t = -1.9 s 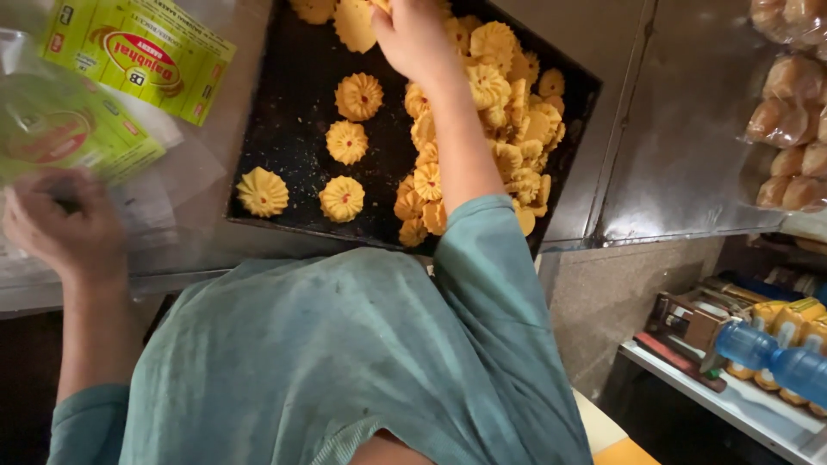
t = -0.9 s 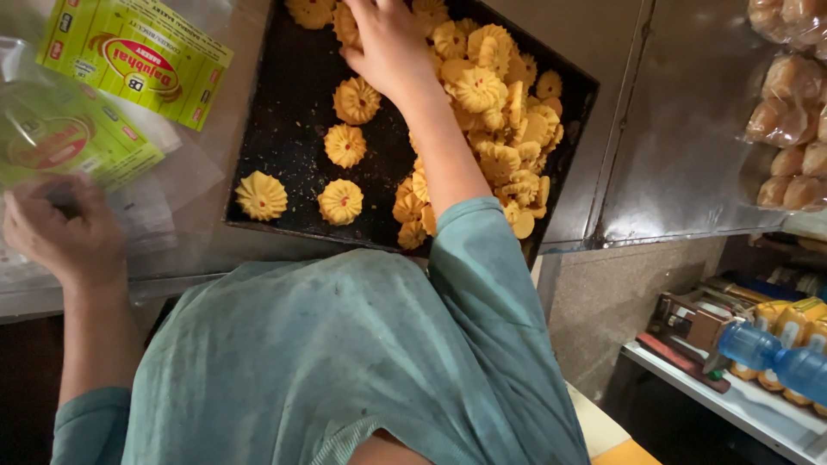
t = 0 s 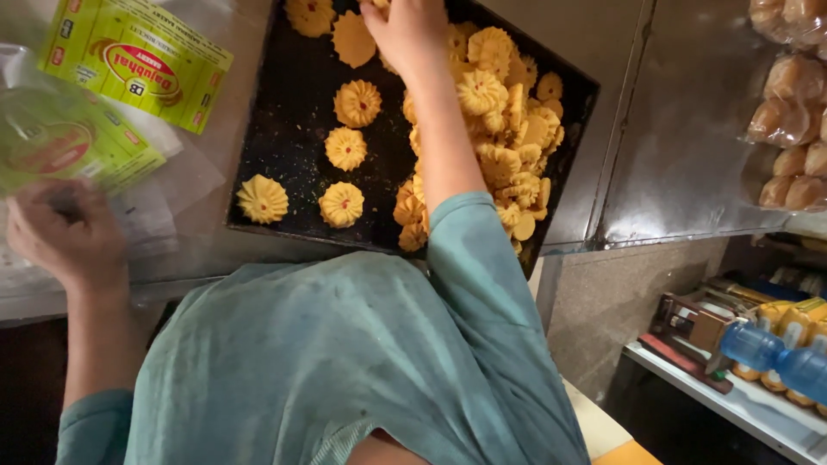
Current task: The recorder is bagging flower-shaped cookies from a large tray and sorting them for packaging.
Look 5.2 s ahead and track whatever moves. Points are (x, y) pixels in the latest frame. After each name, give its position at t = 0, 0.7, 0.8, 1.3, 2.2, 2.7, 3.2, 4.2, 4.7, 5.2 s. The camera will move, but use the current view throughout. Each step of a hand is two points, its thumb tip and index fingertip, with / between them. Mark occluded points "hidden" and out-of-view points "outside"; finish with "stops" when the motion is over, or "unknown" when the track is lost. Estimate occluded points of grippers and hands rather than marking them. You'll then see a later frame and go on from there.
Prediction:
clear plastic bag with green label: (67, 142) (70, 146) (72, 151) (80, 154) (93, 161) (97, 162) (107, 172) (95, 170) (85, 173) (84, 158)
flower cookie with red dot: (341, 204) (341, 204) (341, 204) (341, 204) (341, 204) (341, 204) (341, 204) (335, 212) (301, 215) (301, 215)
flower cookie with red dot: (345, 149) (345, 149) (345, 149) (345, 149) (345, 149) (345, 149) (345, 149) (345, 149) (345, 149) (310, 176)
golden flower cookie: (357, 103) (357, 103) (357, 103) (357, 103) (357, 103) (354, 114) (293, 127) (273, 116) stops
flower cookie with red dot: hidden (374, 33) (365, 21) (339, 41) (261, 162) stops
left hand: (86, 202)/(75, 201) (91, 205)/(80, 210) (93, 209)/(84, 213) (91, 214)/(85, 214) (112, 215)/(97, 214) (109, 217)/(87, 211) (125, 221)/(111, 222) (98, 222)/(83, 218) (91, 221)/(77, 220) (91, 214)/(78, 211)
right hand: (365, 7)/outside (356, 49)/(361, 7) (348, 40)/(363, 7) (341, 67)/(338, 22) (297, 166)/(287, 138) (374, 126)/(374, 93) (313, 142)/(314, 108) (366, 210)/(370, 183) (340, 202)/(338, 177) (319, 175)/(320, 153)

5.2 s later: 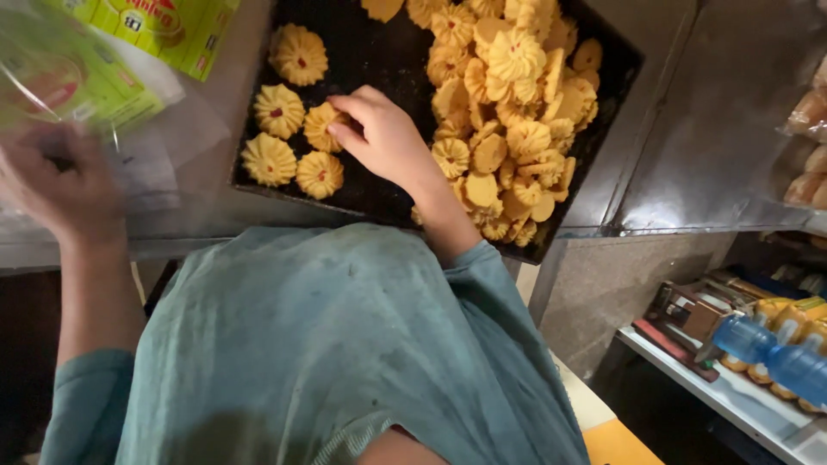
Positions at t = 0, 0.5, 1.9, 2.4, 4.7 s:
clear plastic bag with green label: (62, 80) (17, 69) (5, 62) outside outside
swirled flower cookie: (381, 6) outside (345, 71) (359, 68) (359, 68)
left hand: (73, 146)/(57, 141) (48, 141)/(37, 146) (35, 125)/(24, 130) (14, 126)/(2, 127) outside
right hand: (330, 125)/(332, 99) outside (356, 101)/(338, 38) outside outside

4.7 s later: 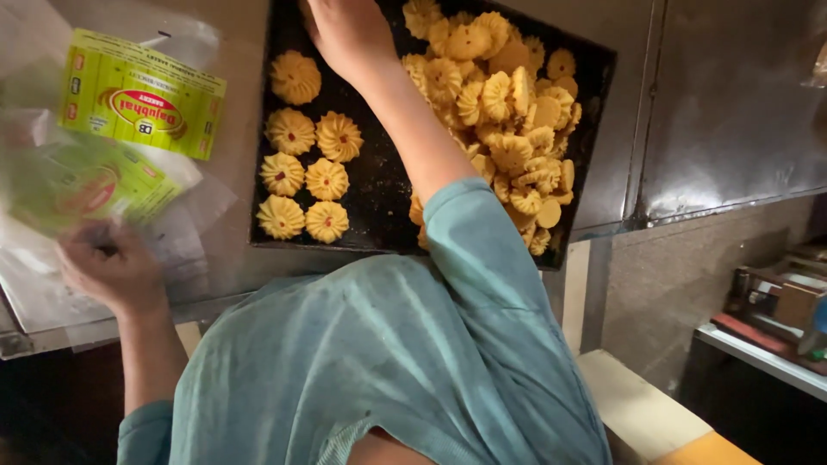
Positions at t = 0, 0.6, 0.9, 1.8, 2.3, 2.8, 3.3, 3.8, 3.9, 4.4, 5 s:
clear plastic bag with green label: (90, 189) (98, 192) (104, 180) (110, 182) (98, 183) (96, 183) (93, 193) (100, 189) (103, 189) (105, 188) (113, 193)
golden flower cookie: hidden hidden (428, 97) (355, 76) (339, 94) (350, 110) stops
ridged flower cookie: hidden hidden hidden hidden hidden hidden hidden hidden hidden (412, 32) (385, 70)
left hand: (113, 232)/(105, 233) (113, 229)/(103, 232) (109, 222)/(102, 230) (117, 226)/(111, 226) (93, 236)/(91, 238) (93, 235)/(86, 235) (89, 241)/(92, 244) (97, 237)/(87, 234) (99, 238)/(88, 235) (105, 244)/(99, 241) (114, 238)/(111, 240)
right hand: (323, 20)/outside (379, 80)/(376, 49) (435, 101)/(430, 60) (372, 97)/(355, 48) (367, 110)/(324, 76) (396, 84)/(393, 58) (487, 26)/(493, 34) (433, 46)/(441, 23) (420, 41)/(426, 21) (419, 43)/(421, 29) (399, 85)/(376, 40)

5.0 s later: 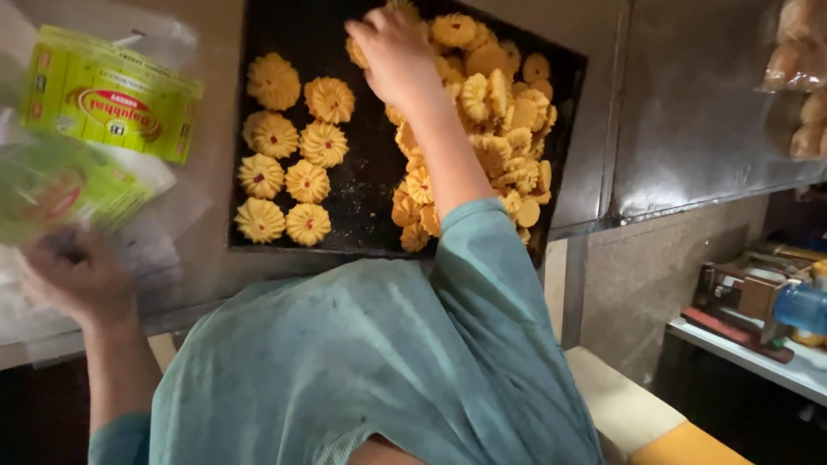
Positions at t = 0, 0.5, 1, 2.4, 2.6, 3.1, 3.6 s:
clear plastic bag with green label: (70, 191) (73, 193) (62, 189) (85, 206) (88, 197) (81, 194) (89, 212)
ridged flower cookie: (360, 49) (288, 33) (271, 24) stops
pale yellow flower cookie: hidden hidden hidden (471, 82) (485, 79) (353, 173) (363, 149)
left hand: (75, 240)/(72, 243) (81, 246)/(80, 246) (52, 243)/(52, 235) (54, 244)/(73, 245) (61, 247)/(80, 250) (58, 249)/(76, 248) (66, 245)/(85, 228)
right hand: (376, 65)/(350, 17) (299, 46)/outside (365, 77)/(359, 17) (453, 111)/(481, 64) (487, 94)/(494, 67) (363, 173)/(358, 153) (370, 158)/(370, 135)

